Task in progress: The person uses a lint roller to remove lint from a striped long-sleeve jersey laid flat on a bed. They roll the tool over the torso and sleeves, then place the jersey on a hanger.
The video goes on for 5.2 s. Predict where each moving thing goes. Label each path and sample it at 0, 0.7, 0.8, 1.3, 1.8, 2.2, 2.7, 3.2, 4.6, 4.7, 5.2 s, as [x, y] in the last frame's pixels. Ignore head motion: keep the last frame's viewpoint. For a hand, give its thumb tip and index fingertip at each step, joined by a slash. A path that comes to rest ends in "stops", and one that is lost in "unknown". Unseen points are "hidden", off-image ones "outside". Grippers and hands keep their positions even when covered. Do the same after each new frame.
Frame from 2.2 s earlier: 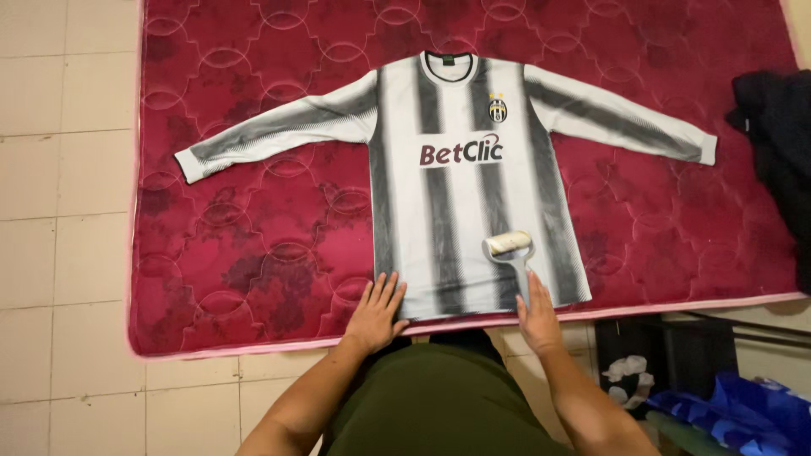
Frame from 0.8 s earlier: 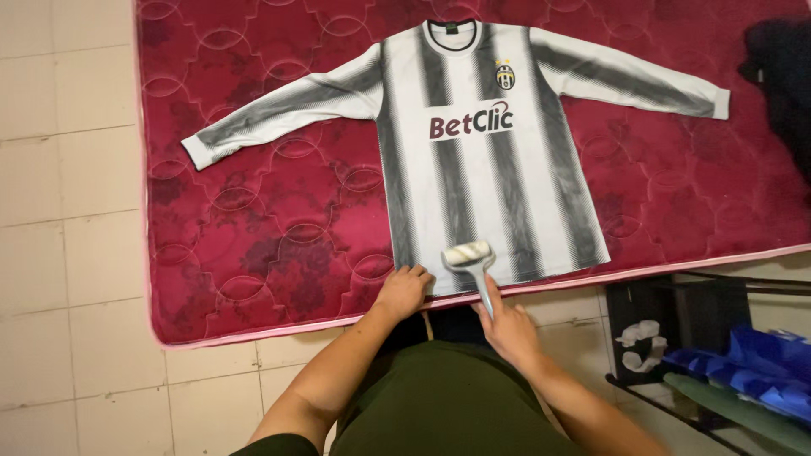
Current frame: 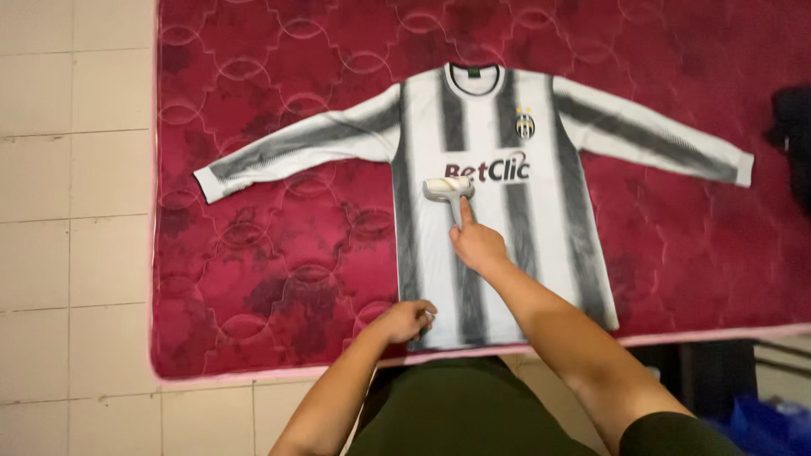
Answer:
lint roller with grey handle: [451, 196] [437, 101] [433, 97] [447, 157] [444, 211] [461, 291] [446, 345] [426, 240] [423, 231] [421, 200] [413, 123]
left hand: [431, 321]/[434, 314] [425, 304]/[429, 264] [421, 306]/[426, 266] [416, 264]/[413, 260] [413, 320]/[406, 330] [409, 336]/[403, 342] [405, 337]/[400, 342] [410, 341]/[406, 347] [403, 344]/[392, 352] [406, 342]/[393, 351] [385, 182]/[388, 163]
right hand: [455, 230]/[468, 200] [439, 128]/[450, 99] [437, 125]/[448, 96] [454, 197]/[464, 162] [448, 254]/[457, 218] [462, 345]/[475, 308] [462, 401]/[468, 360] [420, 283]/[435, 247] [421, 276]/[435, 241] [420, 240]/[434, 207] [414, 161]/[425, 129]

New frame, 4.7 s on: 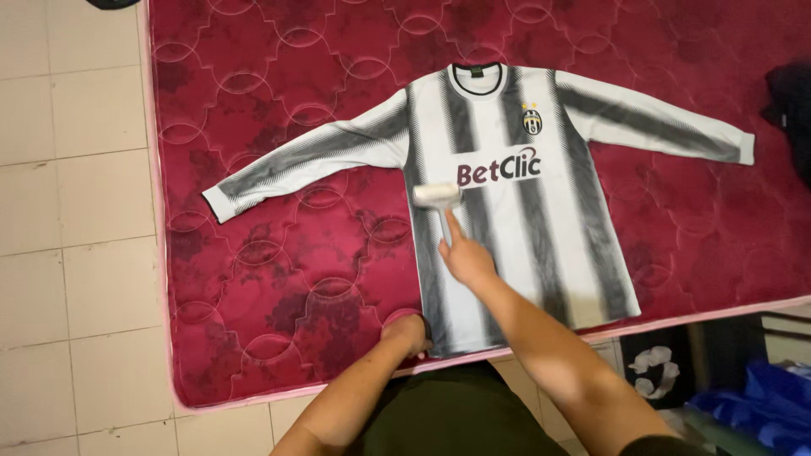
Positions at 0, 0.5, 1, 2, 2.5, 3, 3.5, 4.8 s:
lint roller with grey handle: [438, 203] [424, 128] [418, 100] [430, 160] [428, 244] [420, 276] [402, 287] [421, 286]
left hand: [431, 345]/[419, 355] [399, 187]/[400, 169] [401, 181]/[373, 160] [236, 229]/[231, 239] [259, 261]/[221, 255] [348, 337]/[326, 305] [363, 352]/[346, 325] [443, 318]/[438, 309]
right hand: [441, 242]/[452, 208] [428, 164]/[437, 133] [420, 136]/[429, 104] [435, 206]/[447, 172] [445, 295]/[456, 259] [432, 328]/[443, 307] [442, 326]/[459, 300] [552, 337]/[560, 302]

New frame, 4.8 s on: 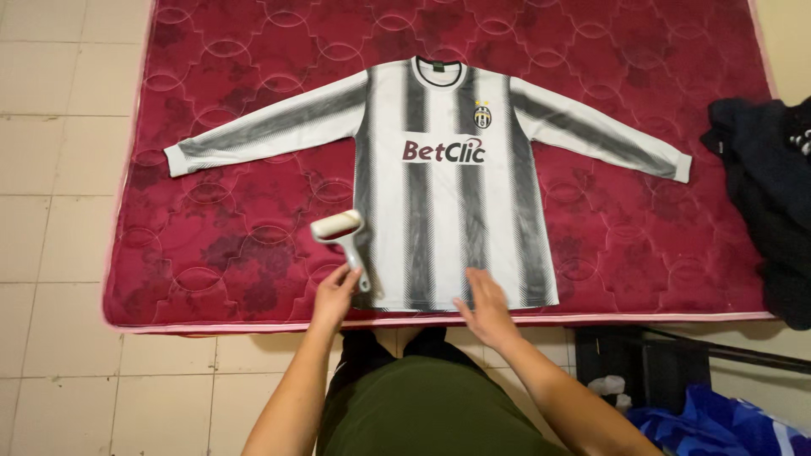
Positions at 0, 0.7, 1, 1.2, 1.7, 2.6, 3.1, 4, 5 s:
lint roller with grey handle: [342, 237] [388, 232] [443, 214] [468, 192] [462, 163] [360, 89] [351, 85] [312, 90] [261, 105]
left hand: [358, 270]/[360, 266] [380, 276]/[383, 266] [362, 305]/[370, 280] [371, 285]/[373, 264] [380, 265]/[376, 251] [312, 157]/[302, 134] [318, 143]/[303, 126] [264, 140]/[227, 127] [226, 154]/[200, 142]
right hand: [456, 300]/[469, 269] [394, 260]/[398, 247] [440, 238]/[454, 234] [467, 215]/[477, 221] [472, 186]/[480, 175] [384, 94]/[379, 81] [376, 85]/[369, 69] [337, 86]/[329, 76] [289, 102]/[281, 91]

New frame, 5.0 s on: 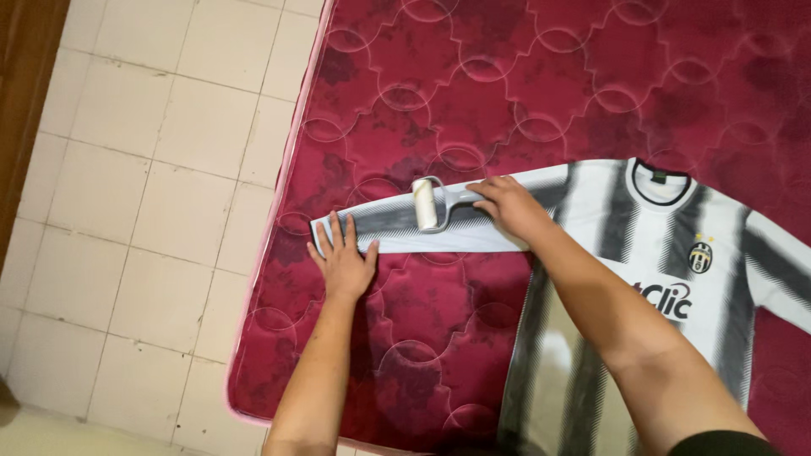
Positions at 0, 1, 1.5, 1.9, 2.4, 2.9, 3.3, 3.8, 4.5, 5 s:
lint roller with grey handle: [438, 201] [533, 221] [423, 226] [524, 221] [546, 248] [522, 186] [513, 241] [491, 207] [464, 211] [463, 254]
left hand: [376, 243]/[346, 216] [402, 257]/[404, 244] [399, 259]/[399, 243] [400, 260]/[400, 244] [391, 242]/[361, 216] [393, 245]/[363, 219] [420, 261]/[437, 240] [435, 267]/[444, 244] [431, 267]/[433, 239] [431, 268]/[424, 240]
right hand: [475, 205]/[467, 184] [571, 230]/[567, 210] [456, 232]/[448, 212] [565, 231]/[559, 211] [579, 276]/[584, 254] [521, 220]/[537, 188] [511, 290]/[526, 256] [486, 248]/[499, 214] [464, 258]/[474, 224] [461, 300]/[472, 265]

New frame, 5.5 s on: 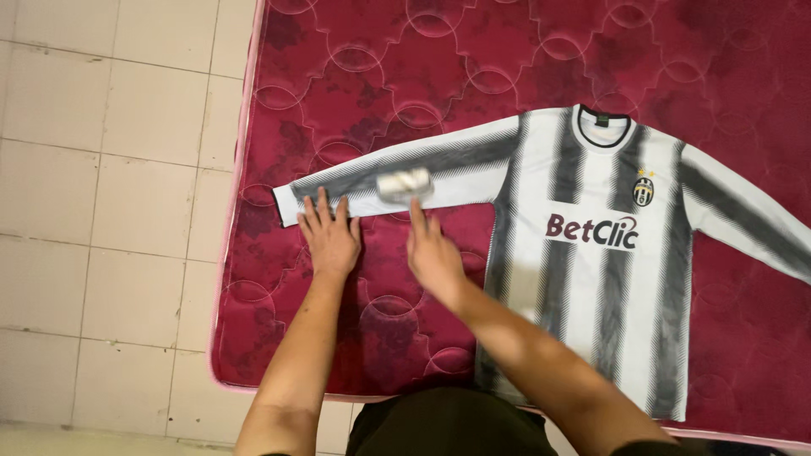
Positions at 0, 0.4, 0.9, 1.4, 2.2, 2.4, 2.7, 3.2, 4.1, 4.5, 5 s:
lint roller with grey handle: [407, 190] [387, 176] [369, 221] [394, 194] [524, 283] [530, 291] [530, 291] [534, 291] [526, 261] [671, 270] [721, 232]
left hand: [358, 218]/[344, 196] [353, 221]/[346, 198] [350, 235]/[321, 208] [356, 255]/[323, 227] [474, 352]/[458, 345] [467, 350]/[452, 342] [463, 364]/[443, 353] [549, 347]/[514, 331] [524, 304]/[505, 297] [668, 299]/[637, 294] [728, 261]/[690, 264]
right hand: [409, 236]/[418, 201] [390, 218]/[395, 183] [378, 270]/[376, 230] [406, 244]/[410, 208] [524, 338]/[535, 301] [556, 351]/[563, 318] [625, 356]/[638, 332] [613, 375]/[644, 355] [729, 332]/[772, 315] [768, 293]/[805, 263] [735, 291]/[741, 248]

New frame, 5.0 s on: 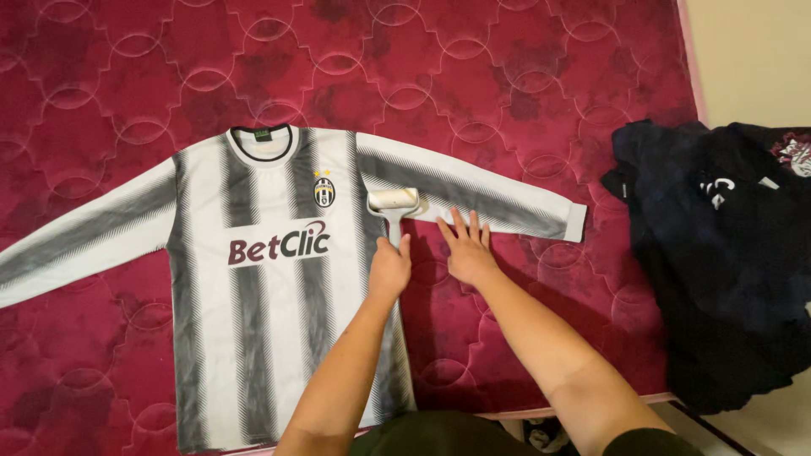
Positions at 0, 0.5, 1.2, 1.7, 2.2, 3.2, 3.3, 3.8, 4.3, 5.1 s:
lint roller with grey handle: [394, 210] [402, 177] [391, 181] [388, 150] [418, 163] [450, 201] [455, 224] [474, 172] [485, 207] [512, 198]
left hand: [407, 235]/[390, 246] [410, 201]/[392, 212] [403, 210]/[385, 220] [399, 175]/[382, 188] [423, 186]/[405, 195] [453, 229]/[433, 238] [460, 250]/[438, 257] [477, 195]/[454, 200] [477, 235]/[455, 238] [505, 226]/[483, 228]
right hand: [452, 259]/[439, 217] [447, 249]/[430, 207] [442, 249]/[426, 205] [443, 247]/[427, 204] [455, 246]/[476, 213] [516, 237]/[541, 216] [515, 237]/[542, 217] [541, 230]/[561, 207] [532, 202]/[549, 176] [536, 221]/[576, 194]

